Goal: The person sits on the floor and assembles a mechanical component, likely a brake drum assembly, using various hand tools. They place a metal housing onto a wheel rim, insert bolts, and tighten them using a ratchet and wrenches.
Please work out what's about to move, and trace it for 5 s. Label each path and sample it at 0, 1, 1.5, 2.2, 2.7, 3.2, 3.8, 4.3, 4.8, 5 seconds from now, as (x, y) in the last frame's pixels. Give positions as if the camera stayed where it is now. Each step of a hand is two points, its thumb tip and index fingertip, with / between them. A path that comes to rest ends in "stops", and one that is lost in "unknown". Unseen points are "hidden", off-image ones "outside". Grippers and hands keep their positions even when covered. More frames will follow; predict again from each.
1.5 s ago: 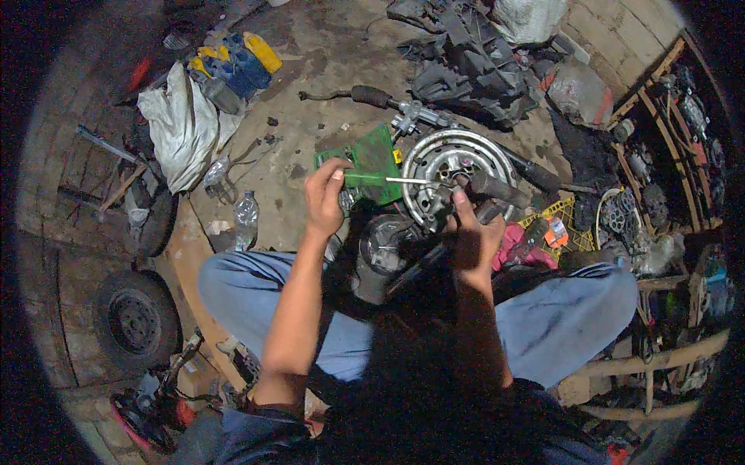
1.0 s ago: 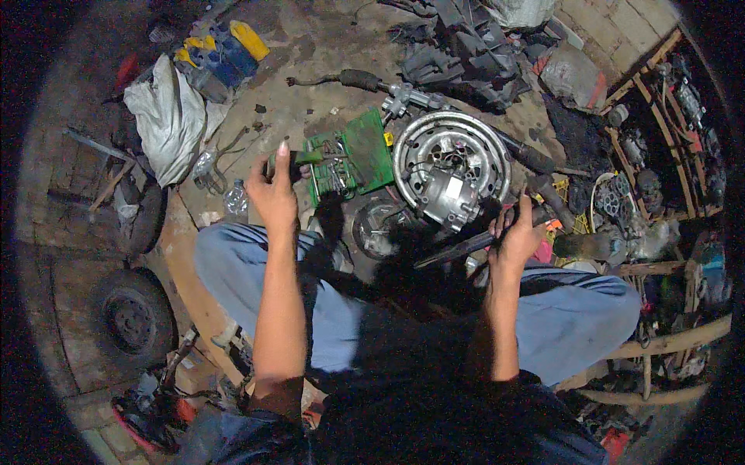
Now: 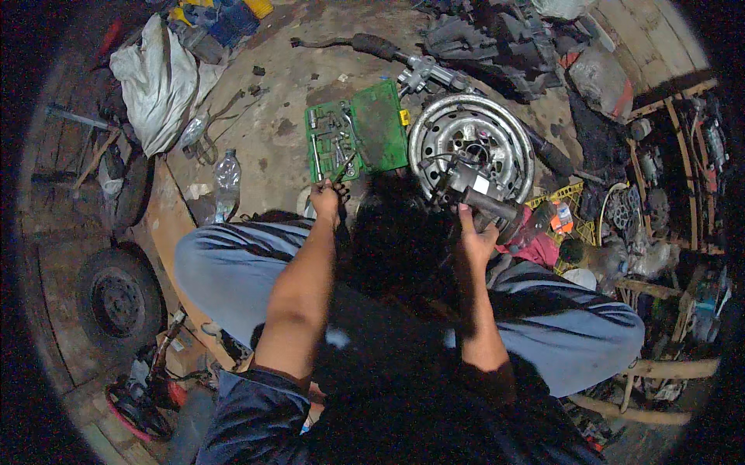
silver AC compressor with pulley: (477, 192) (477, 192) (477, 192) (515, 217) (507, 207) (500, 206) (492, 203) (492, 201) (494, 192) (493, 193)
long-handled socket wrench: (456, 238) (479, 265) (494, 266) (488, 257) (466, 259) stops
green-handled screwdriver: (342, 170) (357, 159) hidden hidden hidden hidden hidden hidden hidden hidden
left hand: (331, 178)/(330, 180) (347, 166)/(346, 167) (382, 151)/(371, 151) (481, 189)/(477, 170) (467, 187)/(467, 173) (475, 177)/(470, 159) (465, 165)/(456, 157) (467, 162)/(459, 156) (463, 169)/(456, 168) (465, 167)/(457, 157)
right hand: (466, 207)/(467, 210) (524, 230)/(519, 233) (547, 236)/(540, 237) (518, 222)/(524, 223) (488, 235)/(493, 234) (537, 216)/(529, 217) (505, 209)/(510, 208) (508, 205)/(514, 204) (504, 215)/(511, 209) (507, 213)/(516, 209)

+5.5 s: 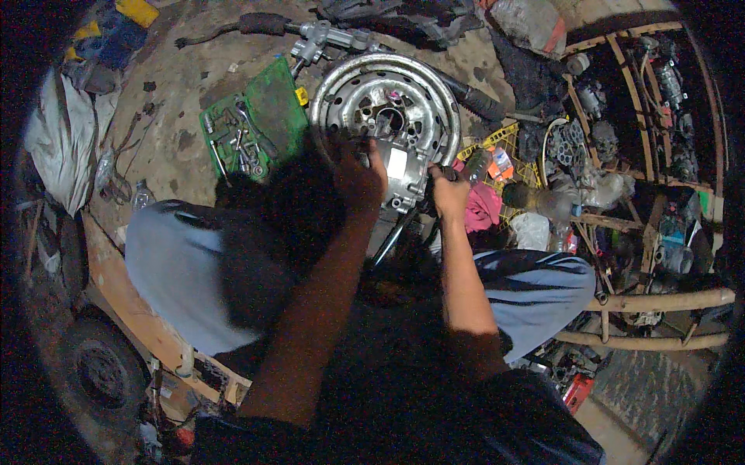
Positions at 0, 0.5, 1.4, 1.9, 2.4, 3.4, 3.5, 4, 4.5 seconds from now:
silver AC compressor with pulley: (405, 172) (405, 186) (400, 162) (392, 162) (424, 162) (406, 150) (411, 146) (406, 146) (403, 146)
left hand: (368, 141)/(347, 134) (371, 146)/(362, 136) (378, 165)/(341, 145) (380, 165)/(352, 143) (402, 159)/(391, 146) (372, 147)/(374, 130) (372, 142)/(374, 126) (367, 129)/(376, 124) (408, 152)/(389, 122)
right hand: (433, 167)/(439, 171) (437, 178)/(441, 174) (443, 164)/(438, 161) (439, 170)/(439, 167) (465, 167)/(480, 160) (437, 147)/(444, 146) (437, 146)/(442, 145) (454, 147)/(439, 147) (444, 147)/(431, 145)

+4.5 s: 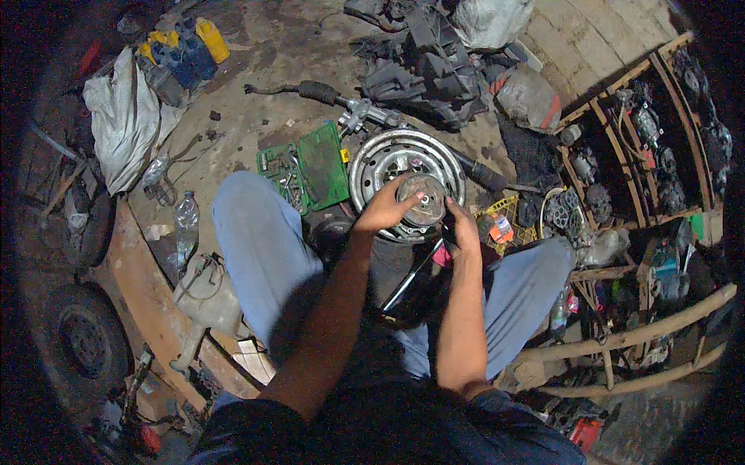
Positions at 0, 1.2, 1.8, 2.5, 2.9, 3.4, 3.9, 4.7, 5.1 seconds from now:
silver AC compressor with pulley: (420, 202) (419, 198) (415, 195) (399, 181) (398, 175) (396, 171) (395, 170) (397, 174) (411, 189)
left hand: (424, 196)/(411, 177) (407, 182)/(402, 178) (412, 182)/(397, 163) (391, 148)/(381, 143) (378, 137)/(374, 138) (370, 134)/(362, 140) (364, 131)/(362, 139) (374, 136)/(366, 138) (409, 168)/(398, 153)
right hand: (451, 198)/(442, 199) (439, 221)/(432, 218) (429, 217)/(422, 215) (414, 212)/(404, 204) (394, 211)/(396, 195) (416, 191)/(402, 183) (415, 188)/(400, 179) (417, 195)/(404, 189) (443, 199)/(435, 193)

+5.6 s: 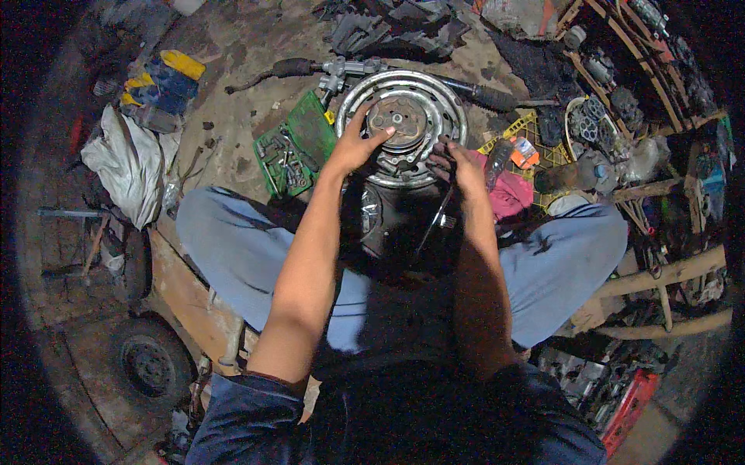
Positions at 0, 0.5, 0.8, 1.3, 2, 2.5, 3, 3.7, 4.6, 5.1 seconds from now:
silver AC compressor with pulley: (399, 130) (405, 130) (400, 135) (403, 131) (439, 133) (410, 133) (434, 140) (402, 130) (415, 129) (415, 129)
left hand: (393, 129)/(373, 103) (380, 126)/(369, 113) (354, 127)/(376, 125) (372, 139)/(372, 129) (391, 130)/(386, 138) (374, 131)/(361, 124) (394, 124)/(386, 120) (340, 129)/(333, 124) (270, 194)/(270, 185) (295, 182)/(289, 175)
right hand: (448, 142)/(439, 140) (444, 132)/(448, 123) (376, 127)/(392, 83) (384, 137)/(389, 96) (433, 123)/(449, 93) (457, 103)/(449, 103) (480, 111)/(471, 111) (409, 96)/(405, 92) (325, 168)/(323, 163) (318, 168)/(318, 150)

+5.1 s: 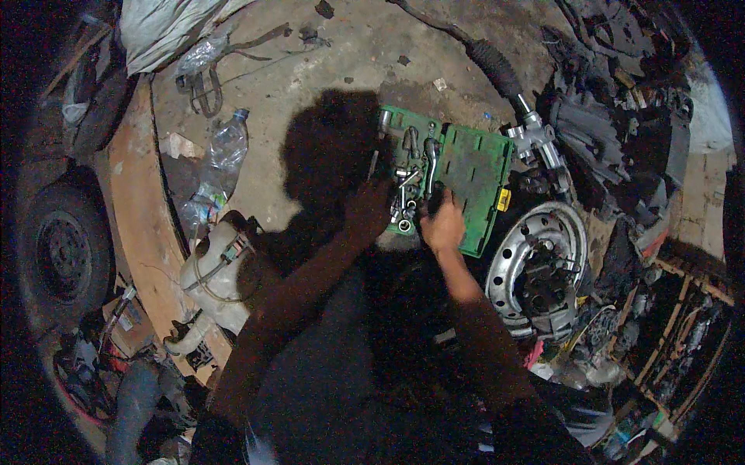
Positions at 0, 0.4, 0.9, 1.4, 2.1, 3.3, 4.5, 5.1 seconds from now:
silver AC compressor with pulley: (552, 293) (552, 293) (552, 293) (552, 293) (552, 293) (536, 292) (529, 294) (530, 307)
small metal socket: hidden hidden (426, 198) (433, 212) hidden hidden hidden hidden
left hand: (389, 197)/(388, 179) (392, 195)/(391, 179) (404, 207)/(403, 194) (400, 208)/(396, 185) (552, 271)/(572, 240) (561, 272)/(557, 263) (536, 263)/(517, 254) (524, 284)/(529, 269)
right hand: (429, 210)/(445, 190) (429, 215)/(435, 199) (424, 200)/(433, 191) (432, 214)/(437, 209) (578, 326)/(574, 321) (546, 291)/(553, 291) (556, 299)/(553, 307) (559, 314)/(560, 313)

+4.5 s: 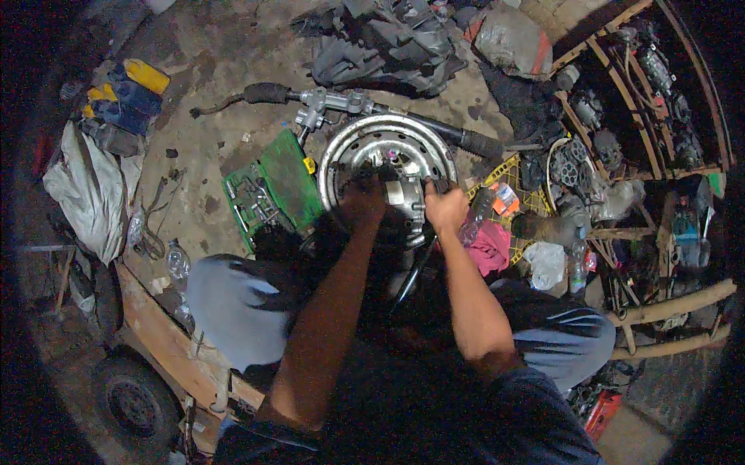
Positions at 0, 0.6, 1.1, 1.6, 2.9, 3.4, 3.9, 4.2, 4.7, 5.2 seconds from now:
silver AC compressor with pulley: (403, 200) (399, 209) (403, 224) (405, 220) (403, 212) (403, 227) (404, 225) (400, 228) (412, 227) (412, 227)
small metal socket: hidden hidden hidden hidden hidden (353, 229) (357, 228) (360, 227) (341, 230) (299, 238)
left hand: (378, 176)/(366, 183) (376, 199)/(364, 185) (372, 207)/(361, 191) (374, 183)/(378, 178) (382, 204)/(380, 184) (376, 231)/(374, 213) (373, 231)/(372, 214) (370, 229)/(365, 216) (353, 234)/(338, 214) (295, 231)/(291, 229)
right hand: (431, 183)/(447, 190) (432, 191)/(445, 189) (437, 213)/(451, 202) (443, 199)/(451, 200) (426, 209)/(419, 195) (424, 228)/(417, 216) (400, 234)/(403, 224) (401, 226)/(410, 215) (341, 230)/(343, 221) (301, 233)/(302, 227)

